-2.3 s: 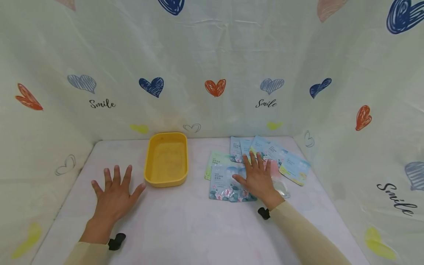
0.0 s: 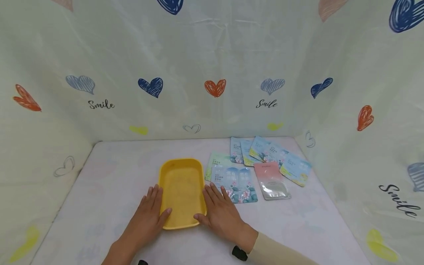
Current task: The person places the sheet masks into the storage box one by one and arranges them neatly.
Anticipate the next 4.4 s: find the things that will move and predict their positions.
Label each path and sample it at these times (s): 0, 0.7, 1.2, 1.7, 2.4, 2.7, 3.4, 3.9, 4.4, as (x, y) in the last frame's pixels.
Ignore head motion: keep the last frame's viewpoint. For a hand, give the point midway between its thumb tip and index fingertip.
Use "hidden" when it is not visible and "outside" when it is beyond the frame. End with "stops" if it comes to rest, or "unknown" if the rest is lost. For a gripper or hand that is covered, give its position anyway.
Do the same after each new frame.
blue floral sheet mask packet: (226, 184) (226, 184) (226, 184) (226, 184) (226, 184) (226, 184) (230, 181) (232, 176) (233, 175)
right hand: (196, 204) (197, 204) (201, 199) (230, 172) (228, 173) (228, 174) (231, 172) (231, 164) (232, 161)

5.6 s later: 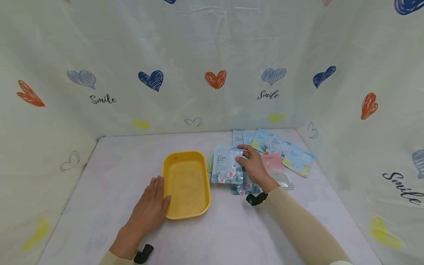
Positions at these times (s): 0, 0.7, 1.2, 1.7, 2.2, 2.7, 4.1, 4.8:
blue floral sheet mask packet: (227, 165) (204, 164) (187, 174) (181, 178) (182, 181) (184, 182) stops
right hand: (235, 152) (211, 150) (193, 158) (183, 165) (182, 169) (185, 167) (220, 159) (239, 165)

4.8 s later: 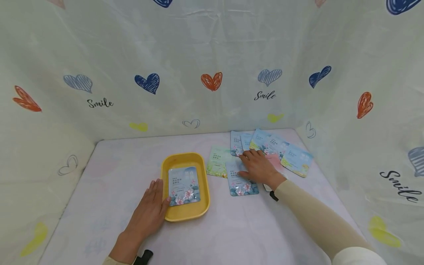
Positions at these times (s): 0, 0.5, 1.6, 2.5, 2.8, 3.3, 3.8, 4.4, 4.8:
blue floral sheet mask packet: (242, 178) (242, 178) (241, 179) (241, 177) (237, 178) (234, 176) (229, 171) (215, 165) (193, 171)
right hand: (237, 166) (239, 170) (242, 172) (241, 164) (241, 167) (239, 166) (237, 161) (221, 154) (199, 159)

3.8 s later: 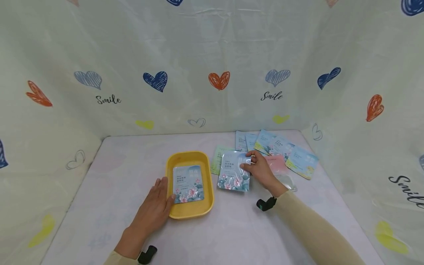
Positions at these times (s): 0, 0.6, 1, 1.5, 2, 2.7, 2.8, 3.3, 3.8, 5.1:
blue floral sheet mask packet: (235, 171) (220, 165) (198, 170) (186, 176) (184, 179) (184, 183) (185, 183) (188, 185) stops
right hand: (242, 161) (227, 154) (204, 158) (191, 163) (187, 166) (187, 169) (188, 168) (196, 165) (205, 157) (223, 166)

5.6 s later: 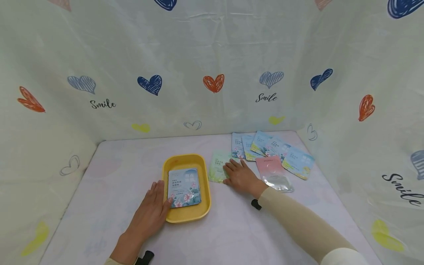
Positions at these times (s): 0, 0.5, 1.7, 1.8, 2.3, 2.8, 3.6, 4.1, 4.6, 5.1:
green sheet mask packet: (221, 167) (227, 178) (229, 182) (228, 182) (227, 176) (226, 172) (226, 172) (227, 167) (223, 161) (208, 165)
right hand: (221, 175) (227, 188) (231, 176) (230, 176) (227, 168) (225, 162) (232, 161) (233, 155) (230, 150) (213, 153)

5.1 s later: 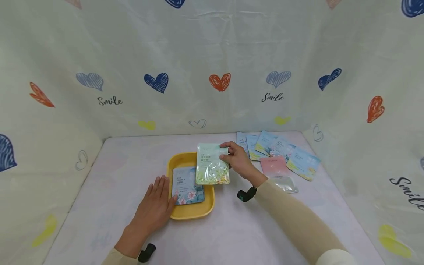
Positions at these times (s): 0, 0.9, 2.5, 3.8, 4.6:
green sheet mask packet: (213, 164) (190, 174) (187, 184) stops
right hand: (218, 152) (194, 162) (187, 171) (214, 159) (260, 166)

